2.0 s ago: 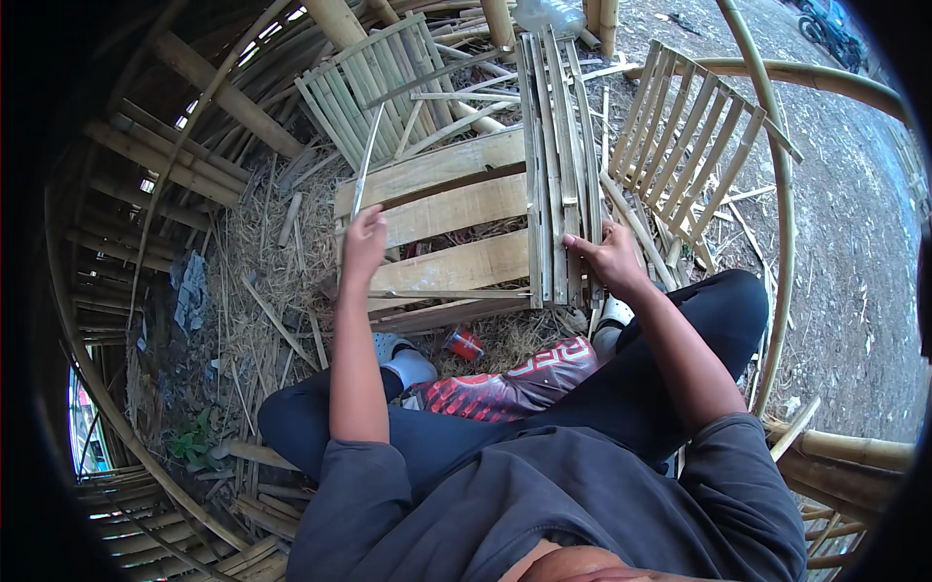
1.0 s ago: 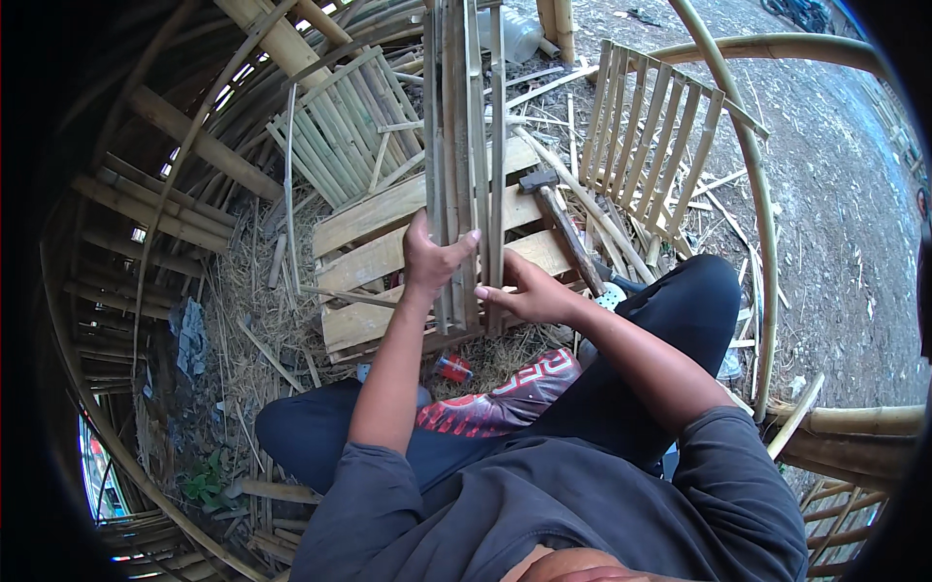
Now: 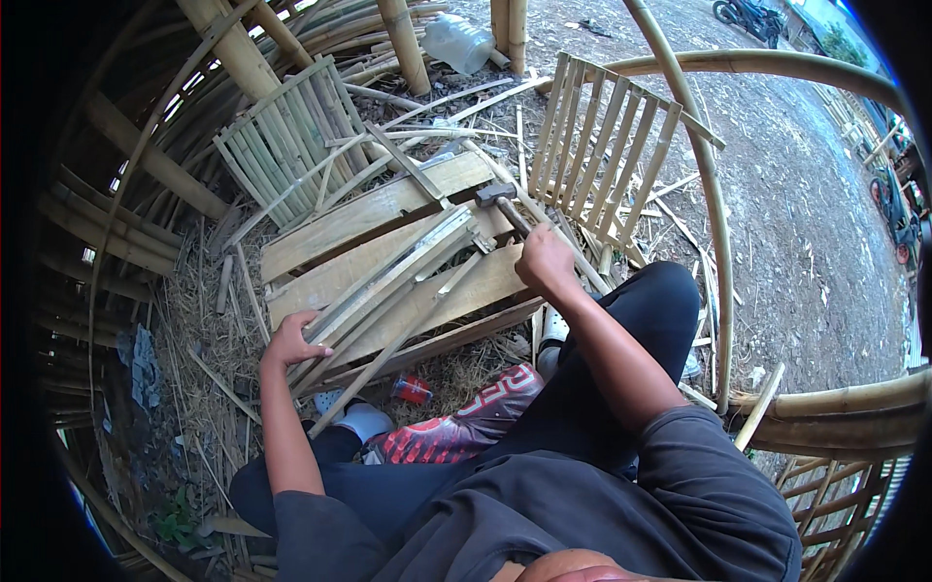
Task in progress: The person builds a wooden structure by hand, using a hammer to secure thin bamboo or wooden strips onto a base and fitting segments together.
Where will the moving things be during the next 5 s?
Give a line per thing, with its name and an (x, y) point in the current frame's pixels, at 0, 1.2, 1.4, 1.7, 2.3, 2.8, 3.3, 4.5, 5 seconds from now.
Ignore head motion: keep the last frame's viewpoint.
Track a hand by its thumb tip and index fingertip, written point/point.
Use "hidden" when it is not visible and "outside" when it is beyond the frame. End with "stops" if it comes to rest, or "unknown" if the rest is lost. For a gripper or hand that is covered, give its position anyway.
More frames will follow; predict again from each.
left hand: (329, 354)/(324, 317) (390, 286)/(384, 263) (453, 269)/(442, 241) (443, 249)/(430, 237) (441, 247)/(428, 229) (448, 255)/(449, 228) (431, 265)/(450, 248) (444, 249)/(437, 239) (452, 259)/(432, 226)
right hand: (531, 255)/(541, 241) (525, 231)/(534, 256) (524, 230)/(534, 257) (511, 236)/(532, 262) (490, 236)/(517, 259) (496, 237)/(519, 255) (518, 236)/(529, 235) (477, 256)/(486, 241) (478, 257)/(487, 234)

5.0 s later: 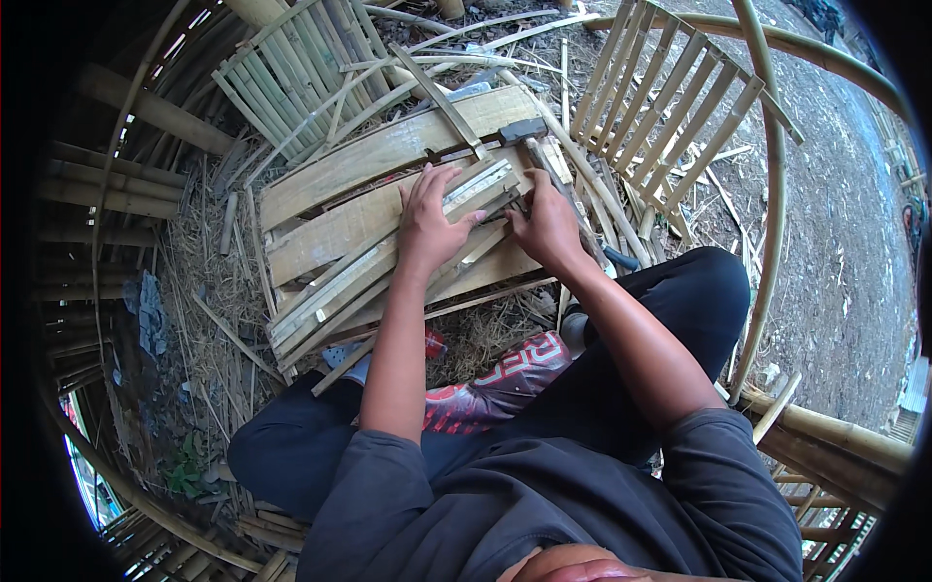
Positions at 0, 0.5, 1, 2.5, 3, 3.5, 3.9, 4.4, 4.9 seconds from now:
partly assembled bamboo slat panel: (396, 255) (391, 257) (390, 258) (387, 264) (380, 266) (467, 206) (382, 259) (366, 283) (364, 272)
flat bamboo slat: hidden hidden hidden (316, 208) (190, 271) (205, 357) (218, 402) (201, 289) (201, 289)
left hand: (478, 213)/(456, 172) (480, 214)/(462, 176) (479, 206)/(460, 166) (487, 265)/(466, 222) (512, 257)/(486, 213) (533, 256)/(503, 212) (511, 255)/(482, 211) (502, 251)/(475, 213) (451, 271)/(464, 258)
right hand: (509, 212)/(522, 185) (508, 199)/(515, 172) (509, 192)/(510, 171) (339, 90)/(360, 35) unknown

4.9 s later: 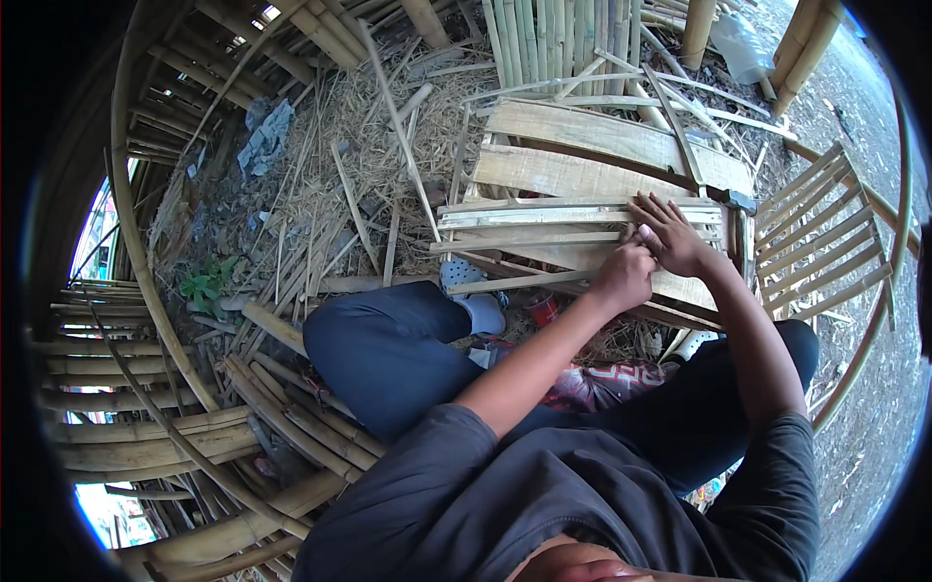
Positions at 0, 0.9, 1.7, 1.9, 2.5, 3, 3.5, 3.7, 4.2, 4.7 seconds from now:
partly assembled bamboo slat panel: (571, 223) (569, 222) (564, 232) (573, 233) (575, 227) (573, 221) (588, 224) (598, 226) (593, 219) (585, 218)
flat bamboo slat: (399, 128) (399, 128) (413, 169) (403, 163) (384, 202) (389, 236) hidden hidden hidden hidden
left hand: (640, 268)/(654, 265) (424, 243)/(439, 220) (426, 242)/(430, 214) (423, 240)/(422, 213) (419, 242)/(404, 223) (392, 203)/(385, 219) (475, 242)/(495, 206) (477, 243)/(497, 206) (450, 199)/(448, 202) (430, 181)/(433, 187)
right hand: (639, 231)/(631, 203) (634, 242)/(641, 199) (634, 246)/(637, 194) (628, 248)/(632, 196) (626, 246)/(631, 194) (628, 242)/(634, 194) (646, 215)/(651, 183) (724, 192)/(738, 215) (701, 240)/(719, 241) (705, 244)/(721, 244)

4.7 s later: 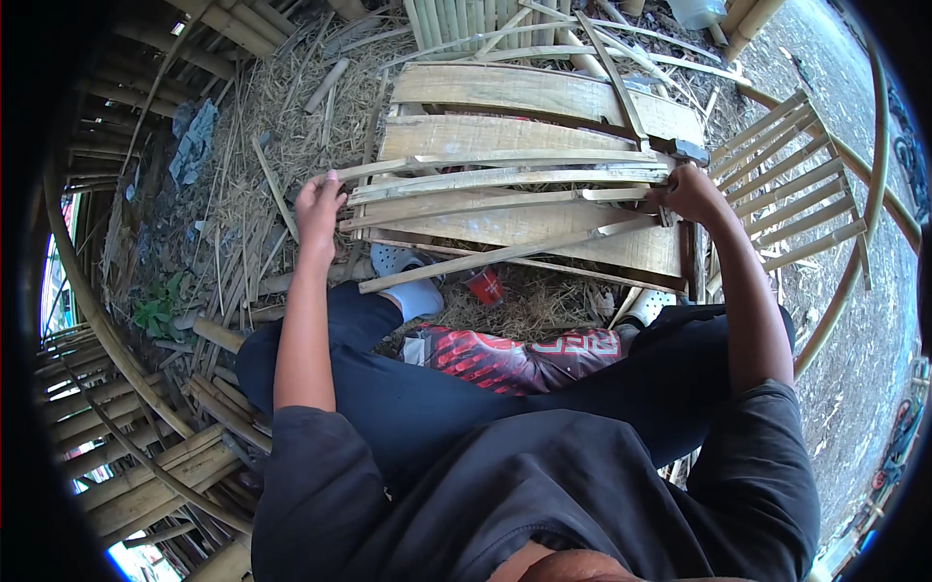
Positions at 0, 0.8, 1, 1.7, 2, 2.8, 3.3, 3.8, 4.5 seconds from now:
partly assembled bamboo slat panel: (502, 185) (495, 185) (493, 187) (487, 184) (481, 183) (477, 186) (480, 187) (482, 190) (507, 180)
left hand: (330, 172)/(336, 176) (339, 179)/(341, 180) (342, 184)/(345, 181) (328, 174)/(325, 159) (323, 177)/(319, 161) (313, 176)/(328, 166) (321, 177)/(327, 171) (310, 171)/(330, 169) (341, 182)/(351, 177)
right hand: (648, 198)/(667, 196) (593, 169)/(593, 154) (595, 170)/(594, 157) (601, 166)/(601, 151) (604, 159)/(597, 153) (607, 160)/(605, 152) (610, 165)/(605, 160) (608, 165)/(600, 155) (665, 182)/(686, 202)

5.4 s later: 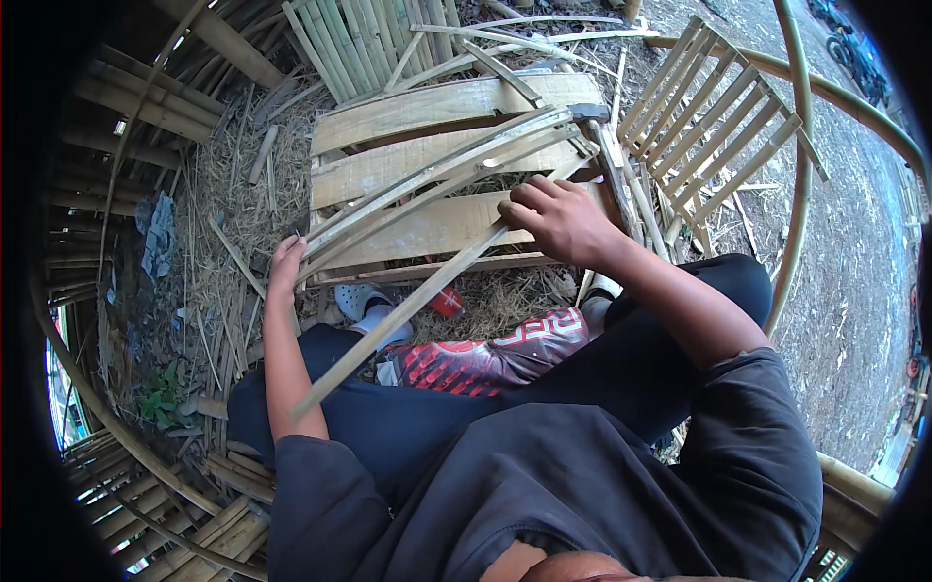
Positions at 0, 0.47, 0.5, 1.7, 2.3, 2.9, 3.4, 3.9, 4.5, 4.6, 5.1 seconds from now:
partly assembled bamboo slat panel: (444, 180) (430, 137) (433, 133) (465, 206) (474, 208) (450, 189) (457, 189) (451, 179) (440, 173) (442, 176) (446, 185)
left hand: (302, 238)/(301, 236) (314, 227)/(311, 204) (321, 230)/(317, 203) (318, 267)/(334, 225) (475, 251)/(473, 168) (472, 222)/(457, 151) (486, 219)/(467, 147) (483, 197)/(466, 135) (472, 185)/(463, 129) (474, 187)/(464, 130) (501, 174)/(467, 134)
right hand: (529, 229)/(506, 208) (576, 103)/(562, 88) (584, 91)/(570, 78) (588, 108)/(583, 126) (562, 124)/(566, 144) (667, 126)/(652, 130) (606, 181)/(608, 159) (579, 161)/(602, 164) (564, 152)/(583, 163) (574, 151)/(589, 153) (544, 162)/(600, 153)

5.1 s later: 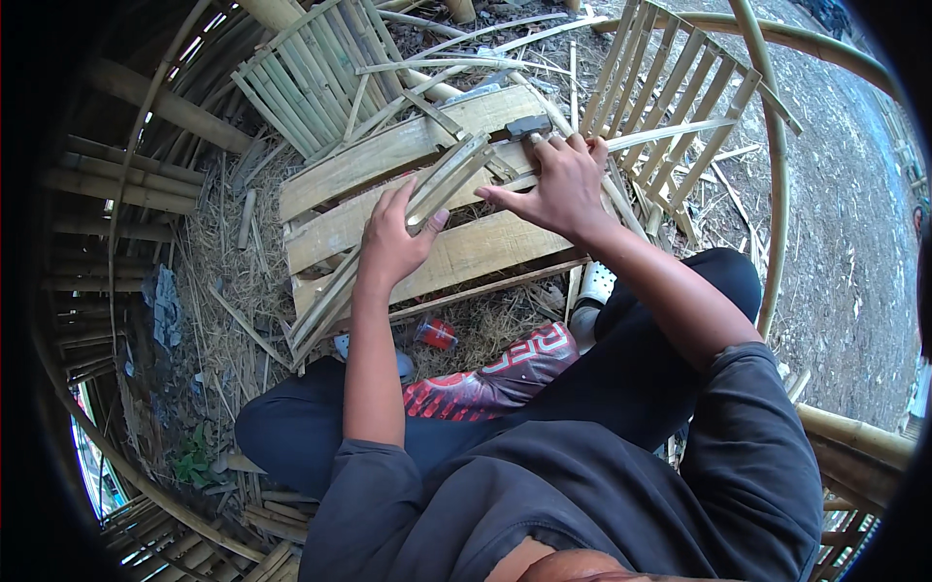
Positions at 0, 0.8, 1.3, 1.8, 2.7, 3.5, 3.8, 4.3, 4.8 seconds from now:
right hand: (483, 194)/(542, 169) (514, 214)/(537, 170) (512, 211)/(563, 160) (524, 141)/(508, 151) (546, 137)/(530, 143) (531, 108)/(518, 107) (520, 102)/(511, 105) (579, 90)/(542, 110) (537, 84)/(524, 115)

